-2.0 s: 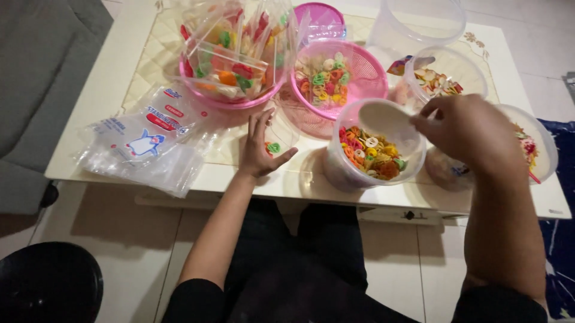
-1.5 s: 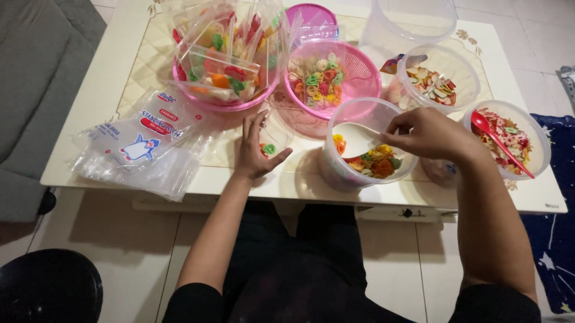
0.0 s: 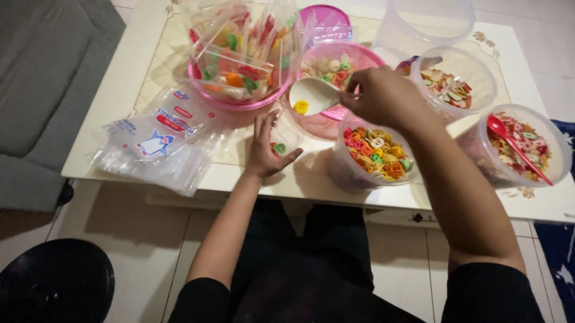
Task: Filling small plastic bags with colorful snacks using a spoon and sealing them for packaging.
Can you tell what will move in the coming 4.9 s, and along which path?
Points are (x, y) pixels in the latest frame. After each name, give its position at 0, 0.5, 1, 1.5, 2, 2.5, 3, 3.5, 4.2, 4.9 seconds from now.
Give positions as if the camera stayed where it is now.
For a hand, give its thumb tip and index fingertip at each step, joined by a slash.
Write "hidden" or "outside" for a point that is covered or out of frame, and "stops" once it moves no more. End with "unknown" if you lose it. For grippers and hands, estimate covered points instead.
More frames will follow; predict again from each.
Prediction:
white plastic spoon: (336, 96) (343, 90) (410, 91) (389, 133) (385, 143) (392, 132) (403, 117) (354, 99) (415, 110) (387, 140)
right hand: (342, 104)/(352, 101) (353, 99)/(359, 94) (419, 99)/(428, 95) (400, 139)/(405, 136) (393, 149)/(398, 146) (400, 137)/(410, 139) (415, 123)/(426, 122) (362, 102)/(375, 103) (428, 120)/(440, 112) (394, 144)/(401, 141)

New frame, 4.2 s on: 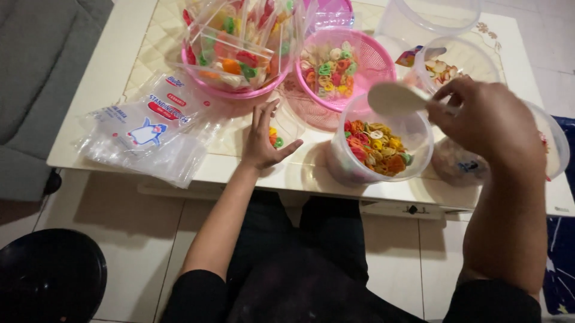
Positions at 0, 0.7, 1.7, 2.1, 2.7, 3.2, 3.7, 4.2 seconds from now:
white plastic spoon: (420, 101) (389, 133) (345, 89) (390, 75) (395, 129) (390, 135) (396, 131) (353, 92)
right hand: (434, 112)/(446, 104) (398, 137)/(405, 133) (358, 98)/(362, 93) (401, 85)/(412, 81) (400, 134)/(410, 134) (400, 140)/(409, 138) (404, 135)/(413, 136) (363, 100)/(367, 96)

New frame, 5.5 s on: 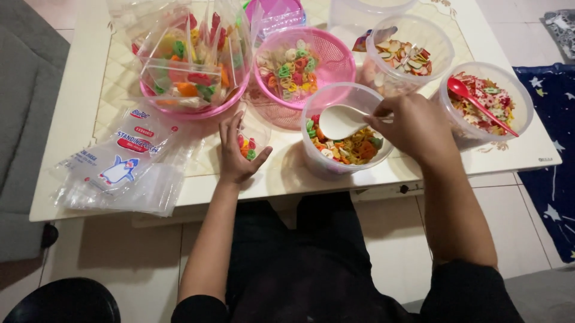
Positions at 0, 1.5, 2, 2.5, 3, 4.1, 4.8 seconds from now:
white plastic spoon: (366, 119) (392, 106) stops
small clear plastic bag: (252, 144) (236, 147) (226, 159) (230, 155) (236, 160) (238, 153) (231, 151)
left hand: (273, 149)/(244, 113) (261, 150)/(226, 120) (251, 165)/(211, 131) (229, 139)/(212, 125) (234, 161)/(233, 151) (238, 150)/(237, 141) (225, 142)/(229, 134)
right hand: (373, 126)/(381, 122) (265, 148)/(271, 145) (243, 140)/(235, 129) (238, 154)/(241, 121) (244, 145)/(241, 133) (239, 163)/(241, 154) (241, 167)/(239, 158)

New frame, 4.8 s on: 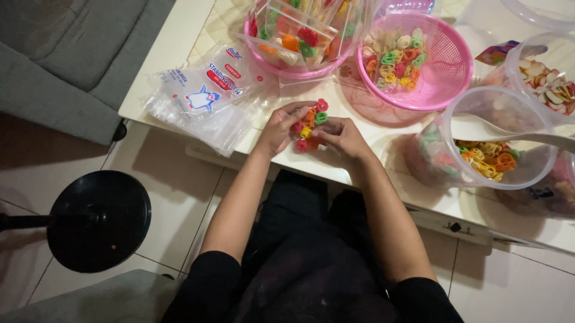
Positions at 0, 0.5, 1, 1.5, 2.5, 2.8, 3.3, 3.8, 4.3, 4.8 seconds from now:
small clear plastic bag: (308, 120) (310, 118) (311, 119) (315, 124) (326, 113) (320, 115) (323, 116) (323, 112) (318, 113) (319, 116)
left hand: (307, 109)/(313, 102) (312, 120)/(314, 109) (317, 123)/(318, 111) (313, 116)/(323, 108) (287, 201)/(293, 173) (303, 208)/(297, 190) (321, 129)/(310, 108) (325, 131)/(324, 106) (326, 121)/(324, 116) (320, 121)/(322, 115)
right hand: (312, 139)/(313, 129) (313, 141)/(313, 128) (314, 140)/(315, 129) (317, 123)/(314, 120) (323, 127)/(325, 114) (317, 130)/(318, 116) (325, 131)/(320, 113) (322, 124)/(324, 108) (317, 135)/(320, 116) (316, 142)/(319, 122)

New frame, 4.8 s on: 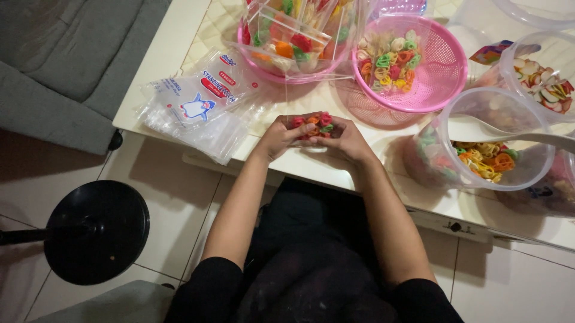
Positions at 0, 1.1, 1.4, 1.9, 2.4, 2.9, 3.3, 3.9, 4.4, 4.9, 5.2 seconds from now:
right hand: (311, 146)/(313, 126) (312, 138)/(315, 130) (312, 130)/(314, 133) (317, 130)/(313, 128) (311, 142)/(313, 128) (311, 143)/(313, 130) (310, 143)/(313, 130) (315, 131)/(314, 128) (314, 142)/(313, 137) (315, 146)/(314, 134) (315, 146)/(313, 133)

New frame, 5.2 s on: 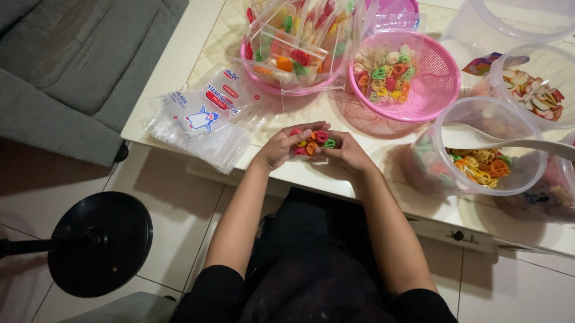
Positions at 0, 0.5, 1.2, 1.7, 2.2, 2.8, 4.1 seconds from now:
small clear plastic bag: (311, 135) (314, 133) (319, 130) (322, 128) (324, 131) (325, 131) (395, 74)
left hand: (310, 131)/(321, 123) (310, 140)/(321, 122) (314, 142)/(323, 120) (313, 134)/(315, 125) (314, 139)/(315, 130) (315, 140)/(316, 131) (366, 185)/(363, 126)
right hand: (315, 156)/(314, 143) (316, 150)/(316, 138) (324, 138)/(321, 128) (325, 138)/(323, 123) (335, 129)/(327, 123) (349, 123)/(329, 120) (378, 206)/(375, 185)

